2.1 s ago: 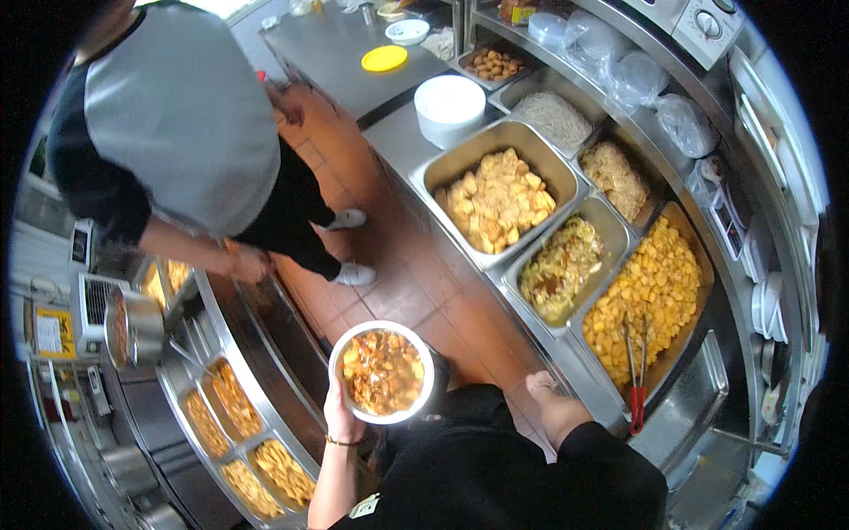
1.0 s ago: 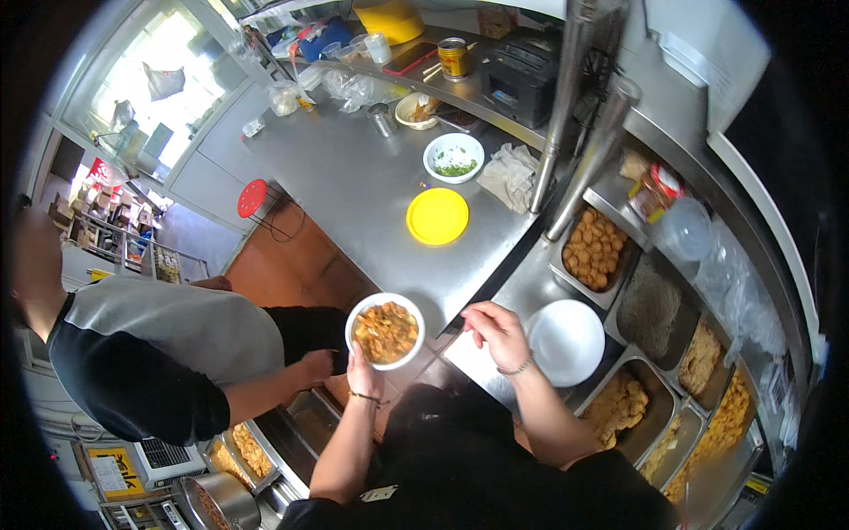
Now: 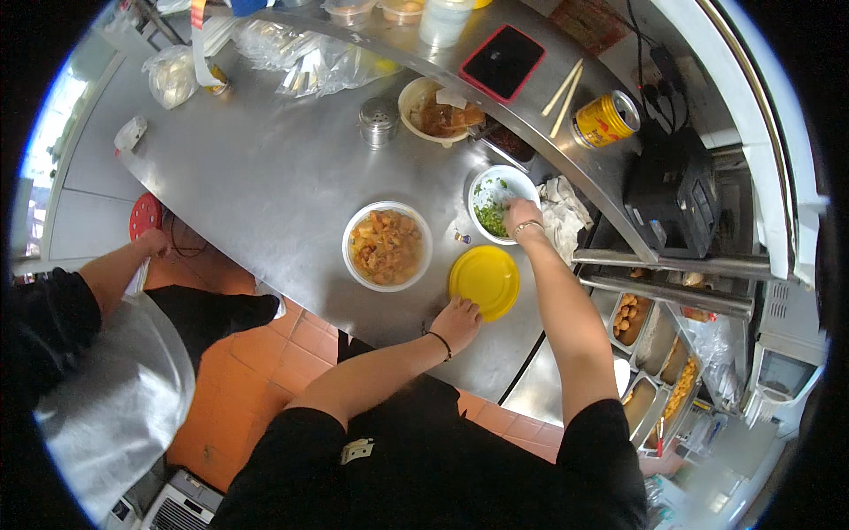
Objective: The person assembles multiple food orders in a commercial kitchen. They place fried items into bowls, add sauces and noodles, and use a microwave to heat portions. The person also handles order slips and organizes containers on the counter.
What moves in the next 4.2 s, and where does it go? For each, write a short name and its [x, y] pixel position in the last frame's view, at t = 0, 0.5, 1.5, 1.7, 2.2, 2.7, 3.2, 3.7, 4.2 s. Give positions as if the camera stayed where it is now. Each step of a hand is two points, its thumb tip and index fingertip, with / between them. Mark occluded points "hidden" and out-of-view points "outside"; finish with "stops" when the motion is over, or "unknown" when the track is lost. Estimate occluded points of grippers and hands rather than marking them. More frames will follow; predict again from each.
white bowl of stew: [387, 246] [387, 246] [380, 265] [367, 279] [348, 279] [239, 139] hidden hidden hidden
yellow plastic lid: [484, 282] [447, 295] [385, 261] [371, 276] [351, 275] [246, 136] hidden hidden hidden
left hand: [472, 325]/[472, 318] [412, 317]/[415, 309] [352, 240]/[352, 247] [355, 235]/[355, 236] unknown
right hand: [503, 213]/[506, 208] [444, 228]/[444, 221] [427, 279]/[418, 275] [403, 300]/[399, 297] [368, 292]/[362, 287] [263, 167]/[295, 150] unknown

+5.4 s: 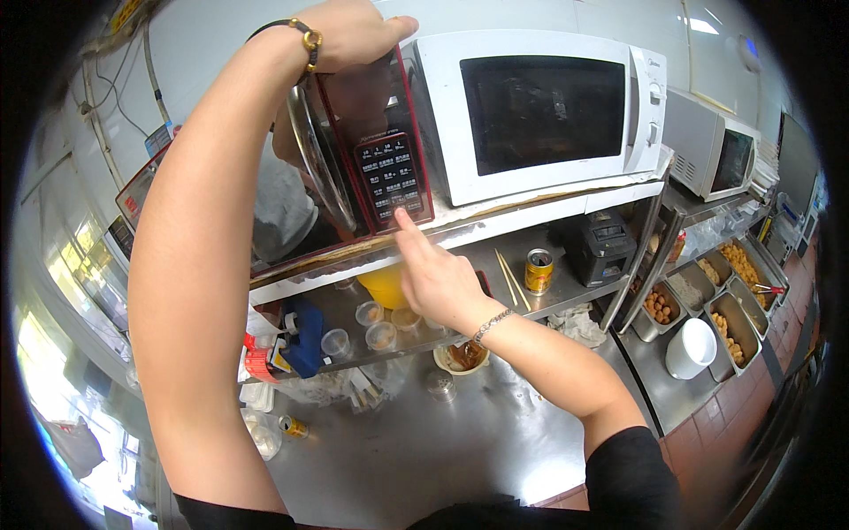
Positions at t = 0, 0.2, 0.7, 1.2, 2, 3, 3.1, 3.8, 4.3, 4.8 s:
printed order slip: hidden hidden hidden hidden hidden [618, 229] [618, 229] [682, 365] [677, 383] [601, 413]
left hand: [397, 18]/[349, 47] [396, 23]/[352, 47] [369, 25]/[339, 50] [579, 213]/[567, 118] [769, 416]/[771, 404] [669, 327]/[658, 314] [631, 262]/[613, 251] [715, 373]/[706, 336] [738, 370]/[736, 333] [636, 392]/[604, 352]
right hand: [413, 275]/[405, 235] [414, 278]/[407, 238] [415, 281]/[405, 240] [533, 384]/[533, 354] [791, 432]/[791, 434] [740, 428]/[737, 429] [728, 445]/[725, 447] [734, 379]/[726, 352] [744, 410]/[737, 382] [657, 425]/[646, 403]

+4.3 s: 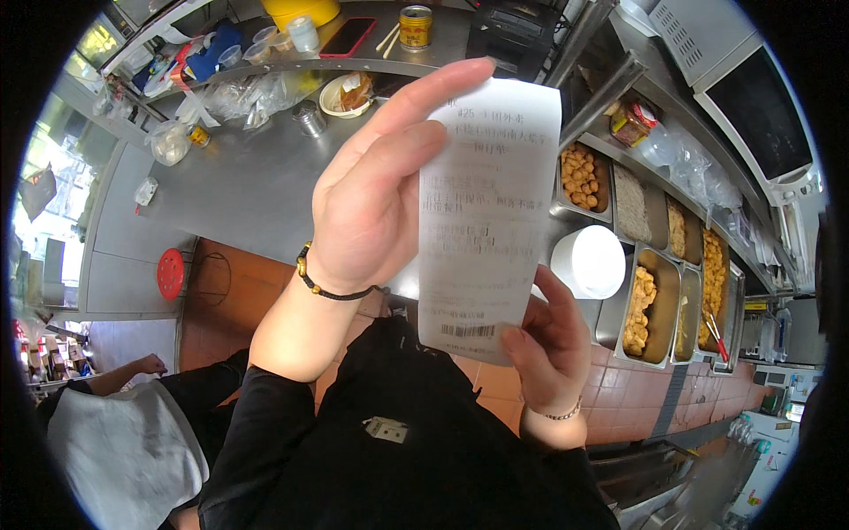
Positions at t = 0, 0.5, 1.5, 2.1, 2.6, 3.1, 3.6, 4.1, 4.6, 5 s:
printed order slip: [484, 219] [360, 171] [259, 143] [263, 147] [198, 152] [177, 121] [188, 104] [188, 104] [183, 110] [189, 113]
left hand: [422, 131]/[480, 68] [297, 92]/[306, 42] [214, 100]/[227, 85] [127, 125]/[155, 82] [111, 120]/[130, 93] [96, 112]/[110, 89] [93, 108]/[108, 82] [90, 110]/[105, 83] [81, 121]/[96, 91] [83, 122]/[98, 90]
right hand: [504, 333]/[524, 260] [362, 202]/[362, 158] outside [206, 185]/[210, 141] [155, 157]/[156, 141] [187, 54]/[192, 62] [188, 62]/[190, 66] [189, 73]/[195, 72] [190, 78]/[198, 75] [175, 91]/[176, 90]

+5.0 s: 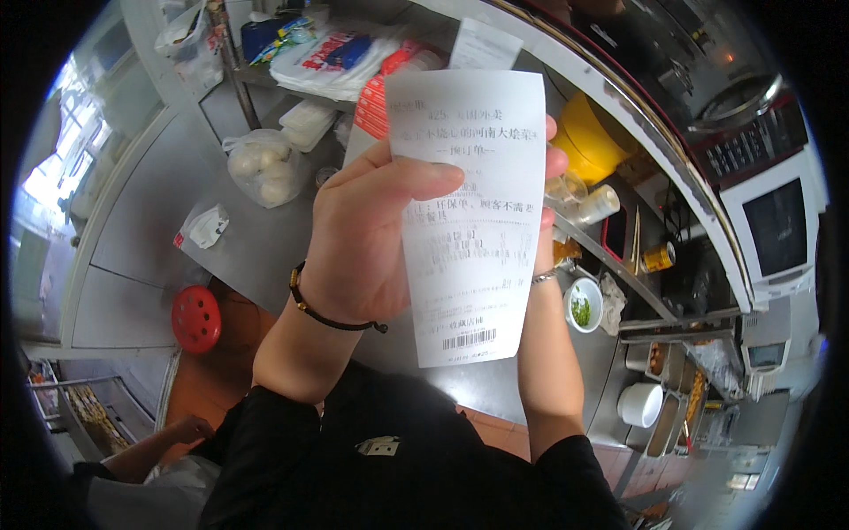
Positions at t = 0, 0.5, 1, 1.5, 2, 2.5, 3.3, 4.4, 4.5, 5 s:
printed order slip: [467, 219] [527, 237] [528, 233] [530, 221] [526, 211] [596, 202] [600, 195] [594, 199] [590, 198] [640, 175]
left hand: [451, 179]/[508, 101] [531, 210]/[572, 151] [522, 210]/[582, 151] [521, 194]/[575, 151] [518, 184]/[558, 154] [627, 141]/[625, 149] [637, 116]/[644, 131] [628, 117]/[633, 133] [625, 118]/[629, 134] [584, 200]/[586, 195]
right hand: [498, 192]/[498, 191] [641, 163]/[629, 147] [581, 132]/[588, 122] [582, 138]/[588, 122] [571, 135]/[581, 121] [595, 222]/[596, 205] [591, 255]/[589, 241] [583, 256]/[580, 243] [579, 256]/[573, 247] [529, 364]/[526, 355]

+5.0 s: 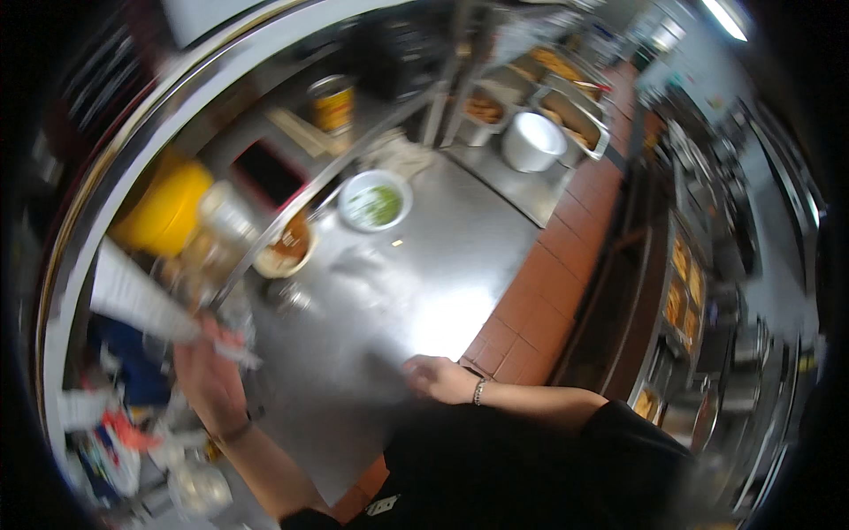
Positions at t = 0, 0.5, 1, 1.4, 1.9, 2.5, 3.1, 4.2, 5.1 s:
printed order slip: [149, 305] [280, 215] stops
red-handled metal tongs: hidden [600, 86] [600, 86] [600, 86] [599, 88] [593, 109] [608, 96] [609, 103] [556, 73]
white disposable bowl: [536, 136] [536, 136] [536, 136] [536, 136] [522, 179] [568, 134] [574, 137] [580, 133] [550, 128]
fried golden piece: hidden hidden hidden hidden hidden hidden [594, 103] [597, 126] [566, 120]
fried golden piece: hidden hidden hidden hidden hidden hidden hidden [602, 114] [566, 113]
left hand: [209, 331]/[205, 316] [551, 262]/[547, 280] [586, 173]/[580, 174] [570, 120]/[568, 125] [549, 180]/[543, 189] [596, 142]/[601, 146] [598, 145]/[600, 148] [599, 143]/[603, 144] [576, 136]/[582, 139]
right hand: [417, 379]/[407, 370] [566, 277]/[563, 282] [616, 216]/[610, 208] [633, 135]/[631, 132] [618, 92]/[610, 85] [610, 104]/[601, 101] [625, 93]/[613, 89] [621, 88]/[609, 86] [576, 64]/[566, 61]

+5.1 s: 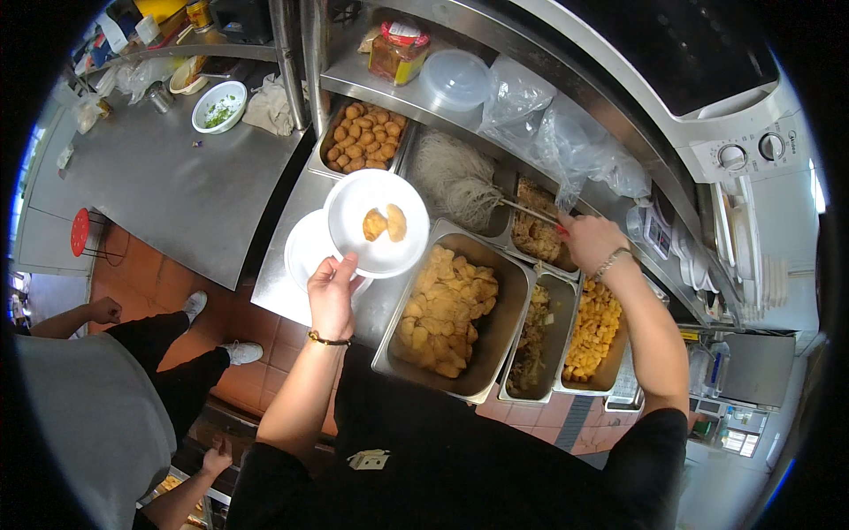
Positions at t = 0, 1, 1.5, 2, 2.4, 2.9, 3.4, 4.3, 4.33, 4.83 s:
red-handled metal tongs: [524, 209] [584, 193] [581, 196] [683, 162] [539, 205] [560, 226] [567, 222] [767, 259] [765, 258] [544, 310]
white disposable bowl: [377, 224] [386, 210] [386, 205] [398, 189] [424, 202] [409, 198] [405, 195] [457, 238] [458, 240] [465, 263]
fried golden piece: [374, 225] [382, 213] [382, 208] [389, 191] [419, 205] [408, 195] hidden hidden hidden hidden
fried golden piece: [395, 223] [402, 211] [404, 207] [407, 192] [439, 207] [429, 199] hidden hidden hidden hidden
bunch of glass noodles: [464, 192] [503, 182] [500, 185] [555, 113] [465, 189] [403, 203] [400, 201] [450, 240] [451, 242] [448, 268]
few strands of glass noodles: hidden hidden hidden hidden hidden hidden [501, 196] [641, 155] [645, 160] [498, 282]
left hand: [349, 256]/[348, 269] [367, 237]/[364, 254] [365, 233]/[363, 252] [386, 213]/[380, 229] [398, 227]/[395, 242] [372, 221]/[379, 221] [371, 219]/[375, 221] [424, 255]/[421, 264] [425, 257]/[422, 266] [425, 280]/[427, 280]
right hand: [572, 236]/[567, 217] [638, 243]/[639, 216] [630, 245]/[632, 220] [750, 262]/[752, 219] [611, 261]/[608, 232] [597, 261]/[601, 237] [615, 262]/[612, 242] [779, 391]/[793, 356] [776, 391]/[790, 357] [595, 349]/[597, 318]

